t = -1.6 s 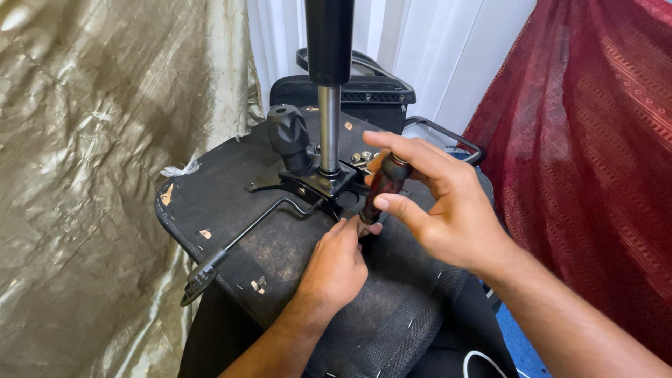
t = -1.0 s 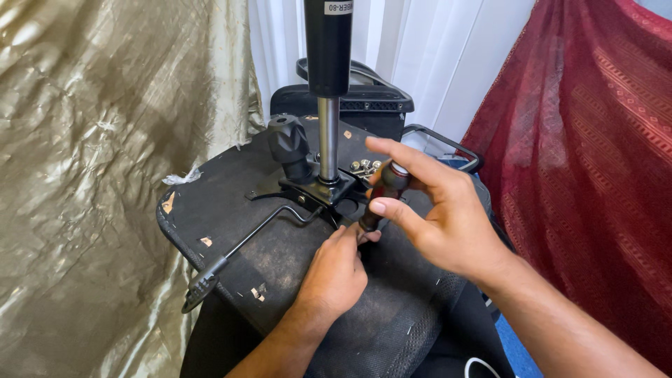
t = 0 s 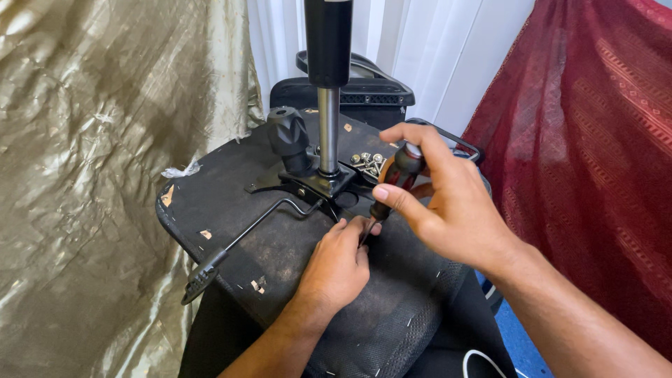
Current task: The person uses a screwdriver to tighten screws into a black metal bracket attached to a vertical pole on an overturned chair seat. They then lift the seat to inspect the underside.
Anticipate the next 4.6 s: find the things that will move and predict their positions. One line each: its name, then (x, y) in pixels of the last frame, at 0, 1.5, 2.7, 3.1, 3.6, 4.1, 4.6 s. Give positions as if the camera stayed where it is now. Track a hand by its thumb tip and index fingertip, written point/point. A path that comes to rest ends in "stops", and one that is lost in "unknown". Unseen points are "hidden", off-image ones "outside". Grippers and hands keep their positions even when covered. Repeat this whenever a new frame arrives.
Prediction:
left hand: (361, 246)/(371, 229) (357, 246)/(370, 228) (362, 244)/(366, 213) (355, 247)/(368, 212) (356, 252)/(366, 216) stops
right hand: (380, 189)/(387, 138) (376, 195)/(383, 143) (382, 195)/(387, 150) (386, 182)/(410, 138) (389, 180)/(412, 143) (383, 195)/(383, 147) (395, 190)/(389, 135)

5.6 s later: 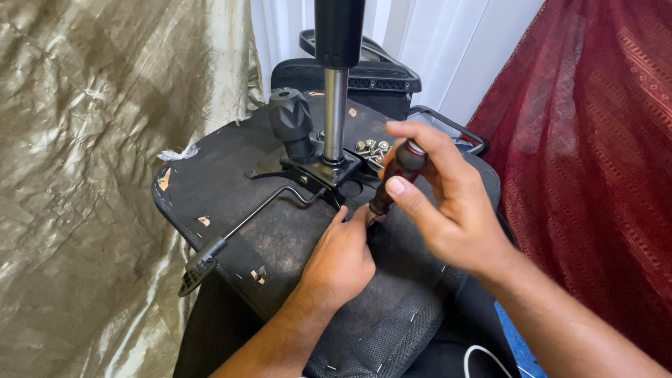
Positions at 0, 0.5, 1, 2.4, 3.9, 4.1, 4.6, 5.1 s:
right hand: (392, 186)/(391, 131) (388, 186)/(396, 138) (390, 176)/(408, 123) (385, 194)/(395, 138) (400, 168)/(407, 115) (402, 177)/(409, 108) (400, 179)/(406, 116) (400, 172)/(410, 122)

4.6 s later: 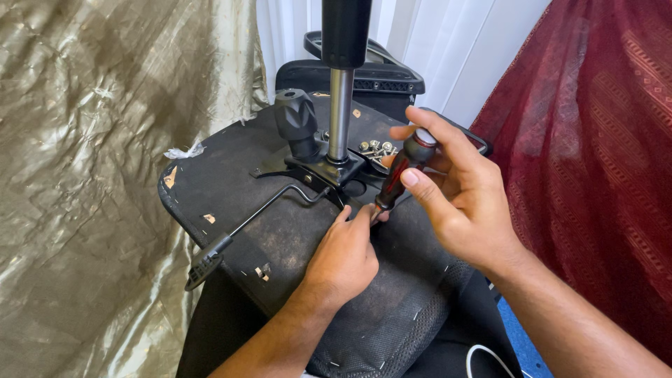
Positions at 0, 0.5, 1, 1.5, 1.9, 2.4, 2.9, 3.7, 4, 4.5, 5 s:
right hand: (405, 177)/(412, 115) (405, 171)/(415, 120) (387, 180)/(409, 139) (400, 172)/(406, 132) (412, 173)/(409, 115) (403, 173)/(404, 121) (389, 182)/(395, 149) (387, 188)/(397, 137) (399, 185)/(393, 130) (404, 186)/(391, 131) (402, 185)/(389, 135)

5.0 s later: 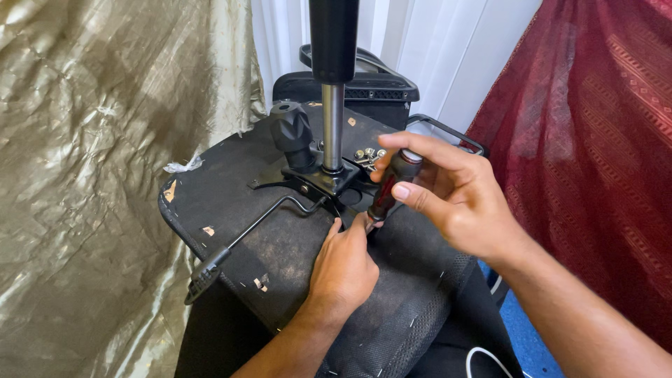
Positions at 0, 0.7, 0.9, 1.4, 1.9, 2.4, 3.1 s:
red and black screwdriver: (382, 203) (473, 196) (510, 240) (537, 256) (540, 251) hidden hidden
black chair seat with bracket and pole: (330, 226) (330, 226) (336, 225) (338, 227) (338, 222) (348, 217) (362, 222)
left hand: (358, 249)/(374, 220) (362, 248)/(370, 224) (355, 248)/(363, 226) (294, 299)/(288, 270) (280, 265)/(269, 245) (269, 239)/(256, 217) (269, 236)/(257, 211)
right hand: (396, 192)/(382, 144) (501, 147)/(507, 126) (490, 195)/(492, 171) (472, 199)/(492, 174) (469, 214)/(500, 174) (476, 246)/(517, 233) (465, 224)/(500, 238)

